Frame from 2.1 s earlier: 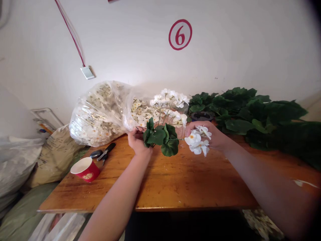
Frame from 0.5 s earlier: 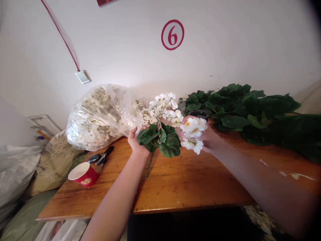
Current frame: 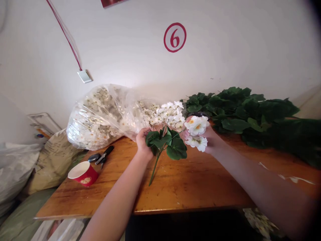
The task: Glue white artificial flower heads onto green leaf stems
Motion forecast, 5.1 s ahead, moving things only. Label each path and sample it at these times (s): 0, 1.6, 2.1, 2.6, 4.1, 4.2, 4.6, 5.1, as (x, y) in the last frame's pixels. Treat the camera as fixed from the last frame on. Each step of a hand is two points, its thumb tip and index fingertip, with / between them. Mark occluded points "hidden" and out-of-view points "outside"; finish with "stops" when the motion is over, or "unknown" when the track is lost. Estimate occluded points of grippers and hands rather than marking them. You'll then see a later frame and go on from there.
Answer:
green leaf stem with white flowers: (166, 137) (173, 139) (175, 141) (176, 141) (174, 146) (174, 146) (176, 148) (174, 150)
white flower head cluster: (197, 132) (206, 123) (210, 122) (217, 121) (184, 137) hidden hidden hidden
left hand: (149, 128)/(153, 131) (166, 136)/(168, 137) (169, 135)/(173, 134) (172, 135)/(170, 138) (170, 146)/(169, 149) stops
right hand: (190, 132)/(188, 123) (196, 125)/(200, 121) (202, 121)/(205, 121) (206, 121)/(206, 124) (185, 143)/(181, 137) (184, 140)/(179, 130) (160, 127)/(153, 124) (149, 124)/(146, 123)

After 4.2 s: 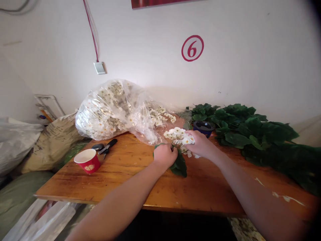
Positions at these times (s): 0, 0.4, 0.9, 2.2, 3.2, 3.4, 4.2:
white flower head cluster: hidden hidden hidden (161, 121) (174, 138) (173, 139) (195, 120)
left hand: (174, 149)/(171, 152) (173, 149)/(171, 152) (175, 148)/(172, 151) (175, 148)/(173, 151) (172, 145)/(174, 144) (174, 146)/(175, 143) (179, 145)/(173, 151)
right hand: (188, 145)/(185, 134) (167, 128)/(160, 125) (156, 125)/(153, 123) (162, 118)/(161, 119) (177, 149)/(176, 126) (175, 149)/(173, 133) (196, 120)/(197, 121)

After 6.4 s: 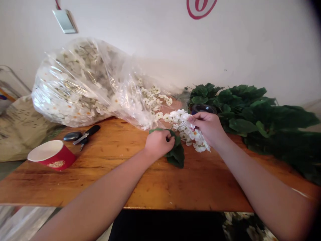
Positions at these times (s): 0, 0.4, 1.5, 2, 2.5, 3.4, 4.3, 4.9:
green leaf stem with white flowers: (178, 139) (178, 139) (178, 139) (178, 140) (177, 140) (163, 108) (161, 108) hidden
left hand: (173, 138)/(168, 143) (173, 138)/(168, 142) (174, 138)/(170, 143) (172, 137)/(170, 145) (172, 138)/(171, 145) (156, 116)/(158, 111) (146, 113)/(147, 111) (145, 113)/(153, 113)
right hand: (187, 118)/(189, 121) (186, 119)/(189, 123) (181, 131)/(182, 120) (179, 132)/(180, 124) (180, 133)/(179, 129) (179, 135)/(175, 135) (163, 159)/(163, 157) outside/(312, 72)

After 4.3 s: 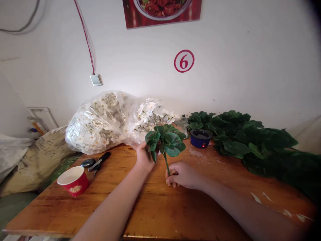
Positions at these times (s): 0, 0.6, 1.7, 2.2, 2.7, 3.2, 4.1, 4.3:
green leaf stem with white flowers: (162, 136) outside hidden hidden hidden hidden hidden hidden
green leaf stem with bare tips: hidden hidden hidden hidden hidden (232, 140) (176, 133) (175, 133)
left hand: (152, 140)/(152, 139) (151, 140)/(157, 140) (164, 146)/(169, 148) (167, 148)/(172, 150) (168, 149)/(173, 152) (169, 149)/(173, 152) (173, 148)/(175, 155) (171, 147)/(172, 155)
right hand: (167, 181)/(168, 180) (247, 135)/(236, 119) (239, 144)/(241, 142) (228, 142)/(225, 135) (227, 146)/(226, 146) (234, 135)/(232, 135) (193, 134)/(185, 140) (182, 144)/(176, 149)

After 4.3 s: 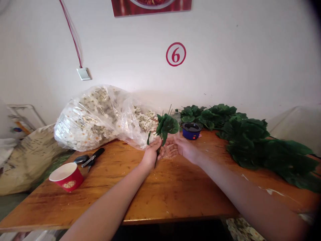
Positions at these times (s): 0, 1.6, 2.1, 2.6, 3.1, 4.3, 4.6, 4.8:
green leaf stem with bare tips: (166, 127) (165, 136) (163, 136) (164, 139) (168, 137) (166, 137) stops
left hand: (162, 140)/(163, 147) (144, 130)/(148, 134) unknown
right hand: (173, 137)/(167, 142) (171, 142)/(172, 143) (168, 144)/(170, 144) (166, 145)/(170, 147) (169, 143)/(172, 147) (168, 145)/(171, 147) stops

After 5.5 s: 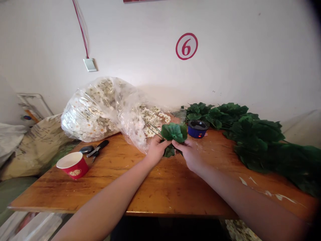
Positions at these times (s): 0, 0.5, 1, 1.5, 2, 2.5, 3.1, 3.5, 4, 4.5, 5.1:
green leaf stem with bare tips: (173, 137) (176, 137) (173, 138) (175, 138) (176, 139) (178, 141) (177, 142) (176, 141) (177, 142) (180, 142) (176, 142)
left hand: (174, 140)/(173, 142) (173, 139)/(174, 141) (174, 141)/(173, 143) (176, 142)/(176, 141) (177, 143)/(176, 142) (175, 143)/(175, 142) (178, 145)/(176, 144) (176, 143)/(176, 144) (176, 145)/(175, 148) (178, 146)/(177, 145) (173, 144)/(175, 143)
right hand: (172, 141)/(175, 146) (175, 138)/(175, 137) (172, 143)/(172, 138) (176, 137)/(176, 134) (176, 139)/(177, 133) (176, 140)/(176, 136) (176, 140)/(175, 137) (177, 140)/(176, 137) (177, 141)/(177, 140) (178, 139)/(177, 141) (173, 143)/(174, 137)

